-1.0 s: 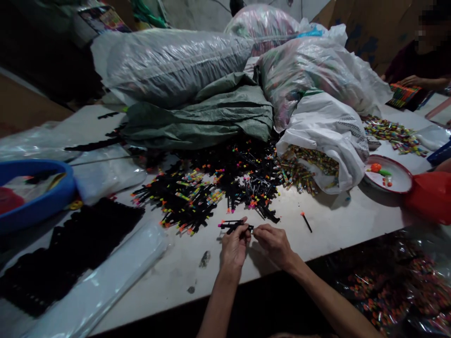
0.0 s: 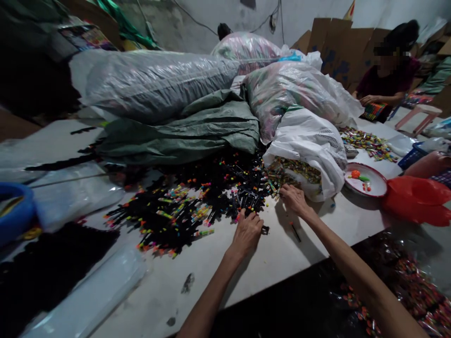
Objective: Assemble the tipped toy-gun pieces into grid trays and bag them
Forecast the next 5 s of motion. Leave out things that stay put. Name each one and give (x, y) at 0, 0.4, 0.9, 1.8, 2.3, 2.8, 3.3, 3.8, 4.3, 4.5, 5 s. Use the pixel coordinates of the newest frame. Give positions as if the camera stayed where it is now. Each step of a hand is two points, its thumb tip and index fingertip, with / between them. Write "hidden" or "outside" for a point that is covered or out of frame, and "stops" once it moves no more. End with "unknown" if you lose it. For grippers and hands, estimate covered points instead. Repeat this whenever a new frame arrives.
bunch of black toy-gun pieces: (261, 229) (256, 240) (248, 256) (231, 254) (208, 244) (208, 244) (208, 244) (208, 244) (208, 244) (208, 244) hidden
bunch of black toy-gun pieces: hidden hidden hidden hidden hidden (252, 221) (254, 233) (256, 241) (253, 250) (252, 253) hidden
left hand: (260, 225)/(267, 226) (262, 234)/(260, 242) (260, 242)/(260, 251) (237, 250)/(233, 256) (255, 215)/(259, 212) (259, 223)/(259, 224) (258, 236)/(259, 238) (258, 243)/(258, 246) (255, 249)/(254, 255) (249, 254)/(251, 259) (227, 210)/(223, 204)
right hand: (282, 200)/(278, 200) (269, 230)/(265, 227) (268, 242)/(264, 236) (270, 233)/(264, 221) (289, 200)/(286, 199) (278, 210)/(276, 210) (264, 234)/(260, 234) (265, 244)/(261, 243) (262, 249)/(258, 250) (259, 257)/(254, 255) (294, 195)/(293, 190)

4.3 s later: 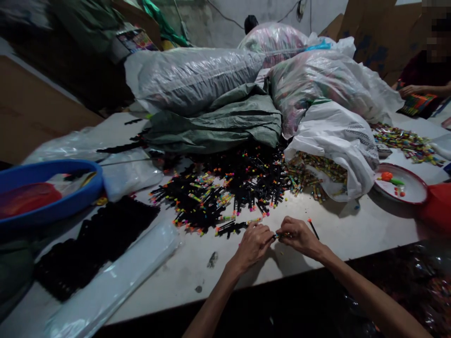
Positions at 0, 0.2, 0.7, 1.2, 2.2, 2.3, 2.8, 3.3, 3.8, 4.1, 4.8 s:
bunch of black toy-gun pieces: hidden hidden hidden (239, 206) (264, 234) (263, 236) hidden hidden hidden hidden hidden
small colourful tip tubes: hidden hidden hidden (291, 203) (278, 228) (276, 231) hidden hidden hidden hidden hidden
bunch of black toy-gun pieces: hidden hidden hidden hidden hidden hidden hidden (258, 217) (268, 234) (269, 229) (263, 237)
left hand: (274, 238)/(273, 243) (269, 242)/(269, 247) (248, 199)/(245, 193) (250, 202)/(247, 202) (270, 233)/(272, 234) (271, 237)/(273, 239) (250, 207)/(240, 207) (261, 211)/(263, 197) (273, 234)/(283, 227) (277, 228)/(279, 234) (267, 239)/(264, 249)
right hand: (281, 239)/(277, 239) (278, 246)/(273, 243) (315, 192)/(314, 186) (288, 201)/(293, 207) (278, 224)/(277, 231) (278, 230)/(276, 235) (302, 197)/(304, 195) (289, 208)/(291, 207) (281, 213)/(278, 213) (281, 217)/(278, 216) (282, 229)/(278, 227)

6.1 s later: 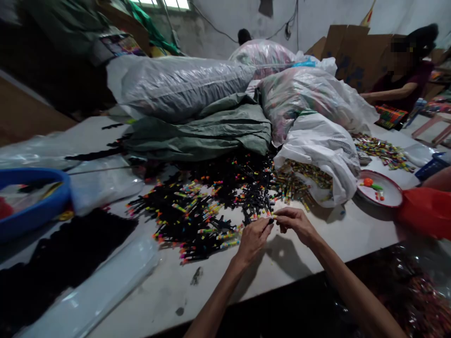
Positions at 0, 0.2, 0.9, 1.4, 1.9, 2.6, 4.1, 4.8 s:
bunch of black toy-gun pieces: (268, 223) (270, 228) (267, 235) hidden hidden hidden hidden hidden
bunch of black toy-gun pieces: hidden hidden hidden hidden (268, 213) (262, 222) hidden hidden
left hand: (272, 225)/(275, 226) (273, 229)/(272, 235) (269, 237)/(266, 244) (244, 227)/(244, 224) (272, 201)/(271, 206) (267, 221)/(269, 221) (241, 217)/(235, 219) (253, 219)/(257, 214)
right hand: (278, 218)/(276, 217) (280, 222)/(275, 220) (276, 234)/(272, 232) (268, 213)/(271, 212) (272, 232)/(268, 228) (273, 216)/(270, 217) (286, 200)/(287, 200) (289, 199)/(288, 195)

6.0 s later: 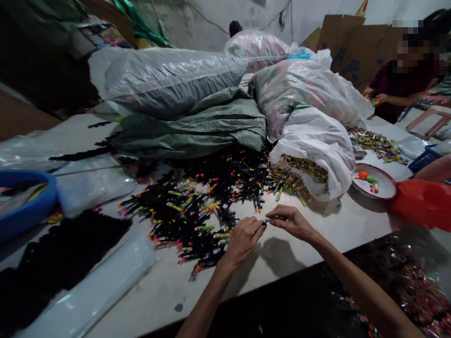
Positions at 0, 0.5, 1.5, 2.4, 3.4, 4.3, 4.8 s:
bunch of black toy-gun pieces: (261, 224) (260, 237) hidden hidden hidden hidden hidden
left hand: (265, 226)/(263, 232) (265, 239)/(256, 250) (252, 199)/(257, 192) (262, 217)/(263, 217) (254, 204)/(251, 201) (269, 214)/(271, 220) (266, 219)/(270, 219)
right hand: (270, 221)/(265, 219) (270, 239)/(265, 240) (278, 199)/(276, 199) (269, 214)/(265, 216) (276, 190)/(272, 189) (276, 204)/(278, 201) (279, 207)/(275, 206)

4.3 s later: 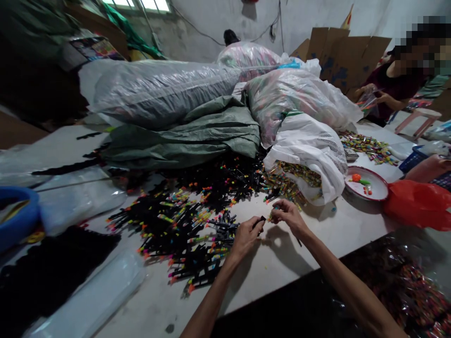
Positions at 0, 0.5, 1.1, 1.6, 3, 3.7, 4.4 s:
bunch of black toy-gun pieces: (259, 223) (258, 228) (260, 234) hidden hidden hidden hidden
left hand: (265, 222)/(267, 228) (262, 227)/(265, 227) (261, 235)/(262, 240) (232, 236)/(232, 237) (266, 229)/(268, 229) (264, 233)/(267, 232) (218, 206)/(228, 203)
right hand: (272, 212)/(273, 208) (274, 214)/(271, 213) (269, 226)/(271, 233) (270, 206)/(267, 205) (271, 208)/(268, 206) (269, 225)/(268, 225) (273, 210)/(274, 211)

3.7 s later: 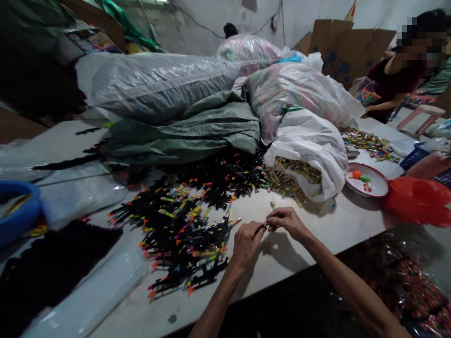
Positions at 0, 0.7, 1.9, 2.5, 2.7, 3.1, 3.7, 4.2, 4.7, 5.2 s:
bunch of black toy-gun pieces: hidden hidden (250, 242) (256, 245) (251, 249) (260, 246) hidden hidden hidden hidden
left hand: (263, 229)/(266, 228) (218, 202)/(227, 199) (261, 225)/(265, 212) (266, 234)/(266, 210) (265, 241)/(266, 215) (262, 256)/(271, 224) (247, 238)/(258, 227) (265, 217)/(259, 210) (264, 226)/(265, 232) (263, 235)/(265, 244)
right hand: (268, 220)/(267, 221) (273, 206)/(273, 207) (263, 217)/(261, 213) (270, 229)/(266, 226) (267, 234)/(262, 231) (265, 248)/(260, 247) (265, 246)/(264, 240) (269, 247)/(262, 235) (281, 205)/(280, 208) (266, 227)/(265, 229)

